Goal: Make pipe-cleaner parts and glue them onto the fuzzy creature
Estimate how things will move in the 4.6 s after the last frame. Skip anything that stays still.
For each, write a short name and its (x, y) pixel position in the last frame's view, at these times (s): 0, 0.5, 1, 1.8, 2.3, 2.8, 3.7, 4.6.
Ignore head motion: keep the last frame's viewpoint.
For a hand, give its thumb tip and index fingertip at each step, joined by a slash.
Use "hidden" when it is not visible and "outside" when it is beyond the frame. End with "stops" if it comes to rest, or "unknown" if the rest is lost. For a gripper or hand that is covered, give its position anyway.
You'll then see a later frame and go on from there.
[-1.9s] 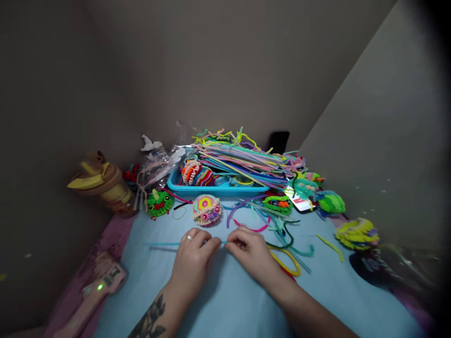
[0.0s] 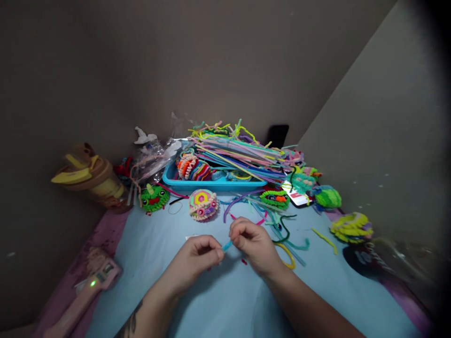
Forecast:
light blue pipe cleaner: (226, 247) (224, 260) (218, 259) (230, 238) (234, 230) stops
left hand: (227, 253)/(221, 261) (229, 257)/(224, 265) (209, 230)/(205, 231) (229, 269)/(217, 269) (225, 248)/(220, 253) (219, 245)/(220, 253) (217, 241)/(215, 249) (221, 245)/(213, 252)
right hand: (231, 236)/(232, 242) (228, 235)/(231, 243) (222, 251)/(210, 253) (227, 239)/(226, 241) (230, 229)/(234, 227) (230, 234)/(233, 231) (230, 233)/(229, 230) (223, 234)/(227, 238)

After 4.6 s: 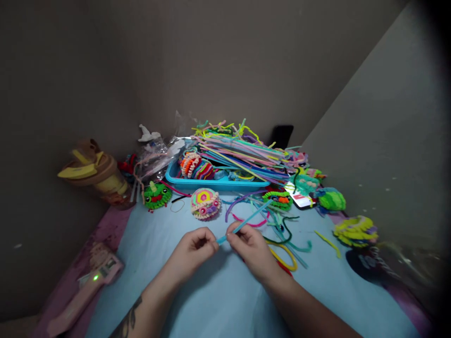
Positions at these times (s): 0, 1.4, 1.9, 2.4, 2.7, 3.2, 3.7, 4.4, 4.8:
light blue pipe cleaner: (235, 231) (230, 246) (230, 244) (230, 244) (232, 241) (225, 244) (223, 244) (222, 243) (220, 247)
left hand: (223, 244)/(214, 251) (223, 243)/(216, 257) (228, 258)/(220, 270) (229, 259)/(221, 271) (230, 251)/(225, 259) (218, 231)/(214, 245) (211, 225)/(211, 237) stops
right hand: (226, 233)/(228, 237) (228, 248)/(228, 250) (230, 243)/(230, 241) (227, 240)/(230, 235) (232, 234)/(236, 229) (226, 244)/(232, 236) (228, 248)/(229, 253) (223, 243)/(223, 244) (221, 248)/(220, 251)

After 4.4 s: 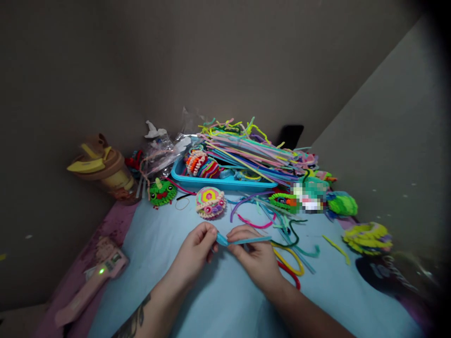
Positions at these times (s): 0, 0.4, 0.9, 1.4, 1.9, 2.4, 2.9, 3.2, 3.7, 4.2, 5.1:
left hand: (219, 227)/(216, 241) (220, 226)/(218, 239) (228, 239)/(228, 242) (216, 225)/(214, 232) (223, 230)/(217, 238) (224, 231)/(218, 244) (221, 229)/(217, 242) (221, 228)/(218, 238) (220, 227)/(217, 237) (223, 230)/(220, 235) (222, 231)/(212, 223)
right hand: (229, 244)/(229, 244) (226, 248)/(226, 252) (226, 251)/(228, 248) (231, 248)/(235, 252) (229, 250)/(230, 255) (231, 250)/(233, 255) (229, 248)/(231, 252) (228, 247)/(229, 253) (229, 248)/(231, 255) (228, 248)/(230, 254) (229, 249)/(225, 248)

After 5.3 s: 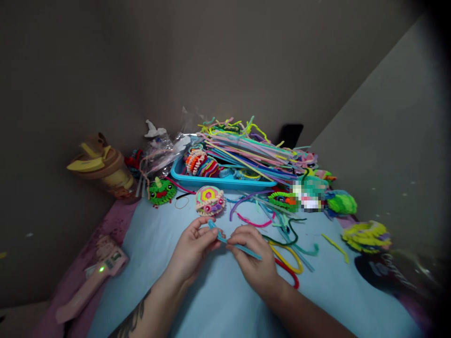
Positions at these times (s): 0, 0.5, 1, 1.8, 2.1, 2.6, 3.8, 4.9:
light blue pipe cleaner: (223, 239) (223, 241) (224, 239) (224, 240) (225, 241) (232, 247) (227, 237) (223, 233)
left hand: (221, 228)/(214, 220) (223, 232)/(219, 218) (226, 233)/(215, 229) (226, 235)/(219, 227) (230, 240)/(223, 234) (239, 261)/(230, 260) (225, 233)/(220, 232) (221, 238)/(221, 236)
right hand: (231, 244)/(229, 246) (228, 246)/(226, 245) (228, 244)/(223, 245) (232, 245)/(227, 246) (230, 242)/(229, 246) (233, 241)/(235, 240) (231, 235)/(234, 228) (226, 234)/(225, 235)

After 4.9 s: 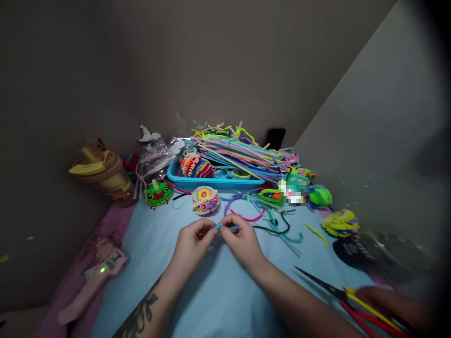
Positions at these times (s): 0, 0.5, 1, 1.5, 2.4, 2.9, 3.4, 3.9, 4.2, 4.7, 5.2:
light blue pipe cleaner: (219, 226) (216, 227) (217, 227) (217, 226) (218, 236) (220, 232) (216, 224) (216, 226) stops
left hand: (217, 231)/(218, 230) (217, 229)/(214, 235) (217, 232)/(218, 234) (216, 229)/(216, 228) (214, 230)/(218, 232) (218, 231)/(218, 230) (211, 222)/(210, 226) (207, 223)/(209, 227) (215, 230)/(219, 231) stops

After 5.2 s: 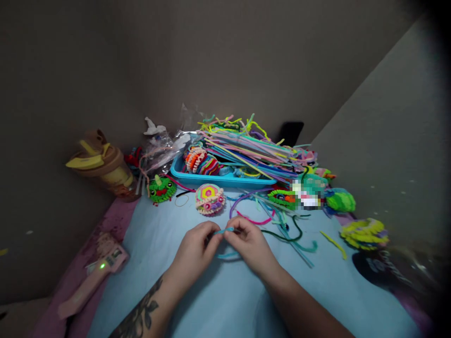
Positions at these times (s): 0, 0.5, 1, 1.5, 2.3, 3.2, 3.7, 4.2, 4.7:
light blue pipe cleaner: (223, 232) (223, 232) (220, 231) (223, 240) (220, 229) (220, 234) (222, 237) (238, 248) (236, 255)
left hand: (221, 236)/(223, 239) (216, 233)/(216, 241) (217, 231)/(212, 238) (224, 236)/(220, 245) (220, 236)/(217, 221) (224, 238)/(218, 236) (221, 239)/(224, 235) (237, 266)/(235, 260) (219, 245)/(232, 241)
right hand: (225, 232)/(230, 234) (221, 236)/(230, 238) (232, 229)/(228, 233) (225, 229)/(228, 232) (226, 230)/(228, 235) (229, 238)/(222, 240) (227, 234)/(229, 241) (234, 229)/(234, 236) (229, 234)/(231, 238)

